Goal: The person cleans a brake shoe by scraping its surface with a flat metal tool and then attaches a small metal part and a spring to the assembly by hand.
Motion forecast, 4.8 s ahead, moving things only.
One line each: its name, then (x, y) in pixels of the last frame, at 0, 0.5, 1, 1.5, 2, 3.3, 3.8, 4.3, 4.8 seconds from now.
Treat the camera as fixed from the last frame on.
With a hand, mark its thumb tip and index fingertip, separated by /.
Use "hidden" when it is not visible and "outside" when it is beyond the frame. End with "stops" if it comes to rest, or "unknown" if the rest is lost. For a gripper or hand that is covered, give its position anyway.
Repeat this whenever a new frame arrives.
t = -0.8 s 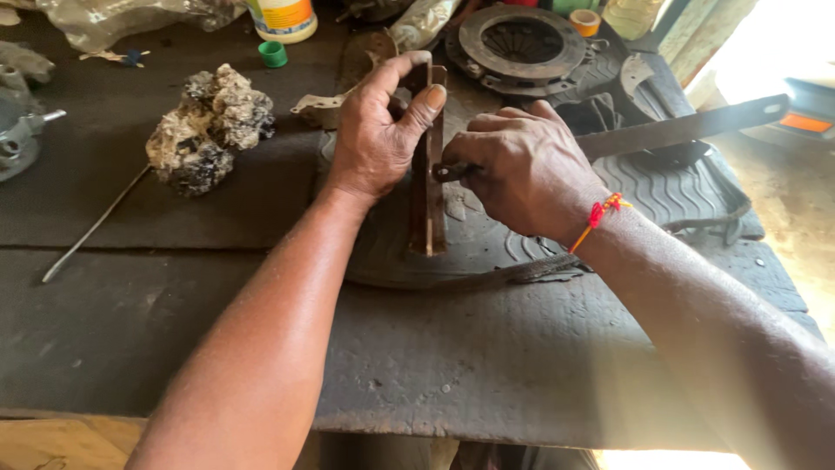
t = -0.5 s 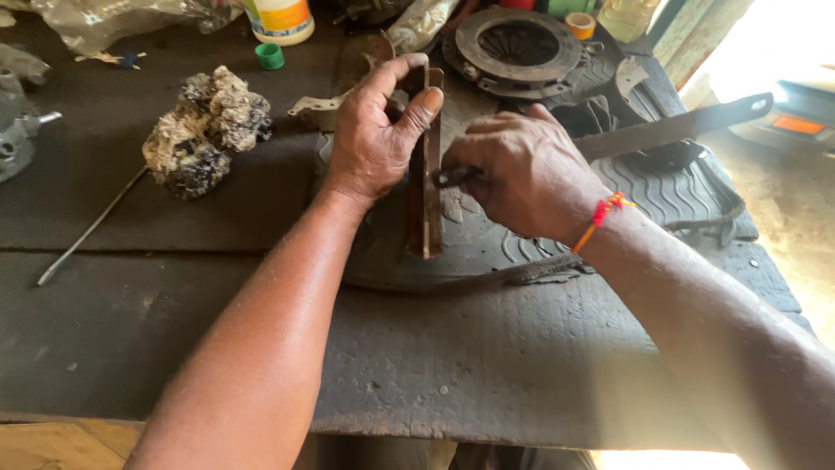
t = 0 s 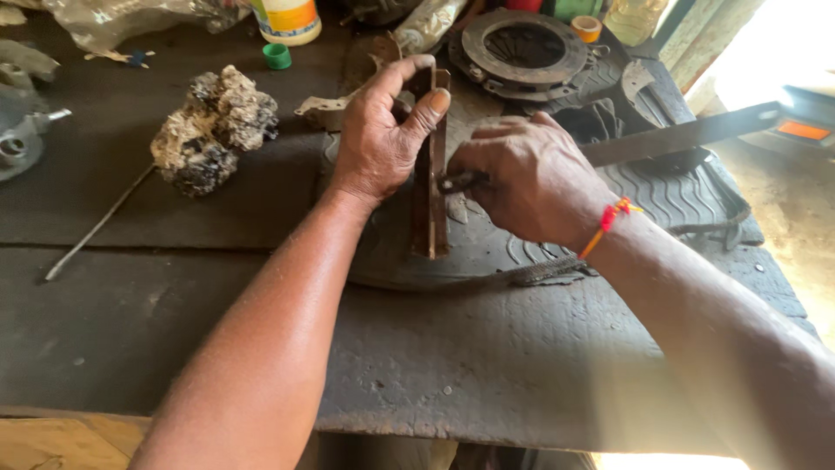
rusty curved brake shoe: (432, 167) (434, 167) (435, 160) (430, 142) (431, 142) (430, 142) (421, 206) (422, 155) (428, 164)
long flat metal blade: (613, 149) (610, 174) (636, 167) (614, 182) (619, 189) (628, 171) (679, 166) (651, 179) (629, 188)
left hand: (449, 98)/(429, 60) (452, 98)/(429, 57) (456, 144)/(426, 86) (453, 116)/(423, 40) (457, 112)/(424, 41) (447, 110)/(416, 44) (457, 137)/(462, 77) (438, 121)/(427, 115) (443, 131)/(443, 130)
right hand: (474, 192)/(458, 176) (470, 201)/(458, 186) (489, 170)/(487, 146) (479, 186)/(458, 156) (468, 201)/(444, 187) (475, 198)/(457, 180) (518, 149)/(506, 129) (517, 161)/(503, 129) (489, 170)/(472, 140)

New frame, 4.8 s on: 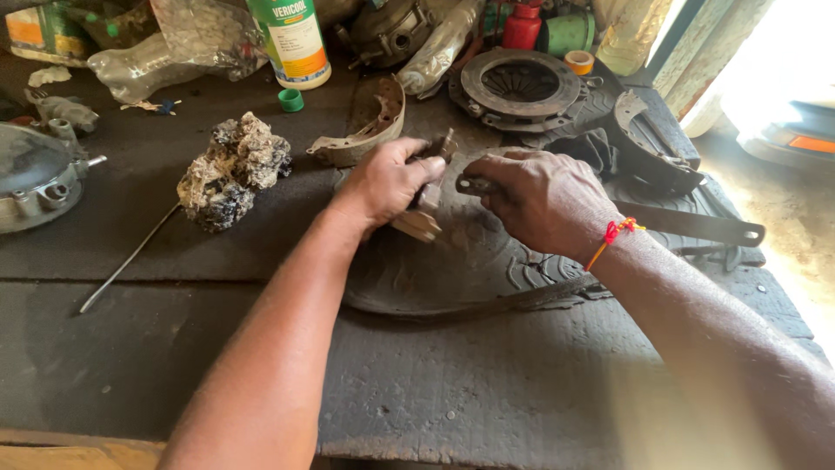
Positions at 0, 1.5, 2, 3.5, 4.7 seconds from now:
rusty curved brake shoe: (428, 193) (419, 217) (420, 214) (423, 197) (425, 203)
long flat metal blade: (616, 211) (598, 193) (592, 213) (587, 205) (609, 203)
left hand: (440, 163)/(441, 160) (443, 164)/(440, 142) stops
right hand: (483, 199)/(466, 172) (477, 193)/(455, 171) (468, 208)/(446, 192) (478, 188)/(458, 161) (473, 209)/(459, 200)

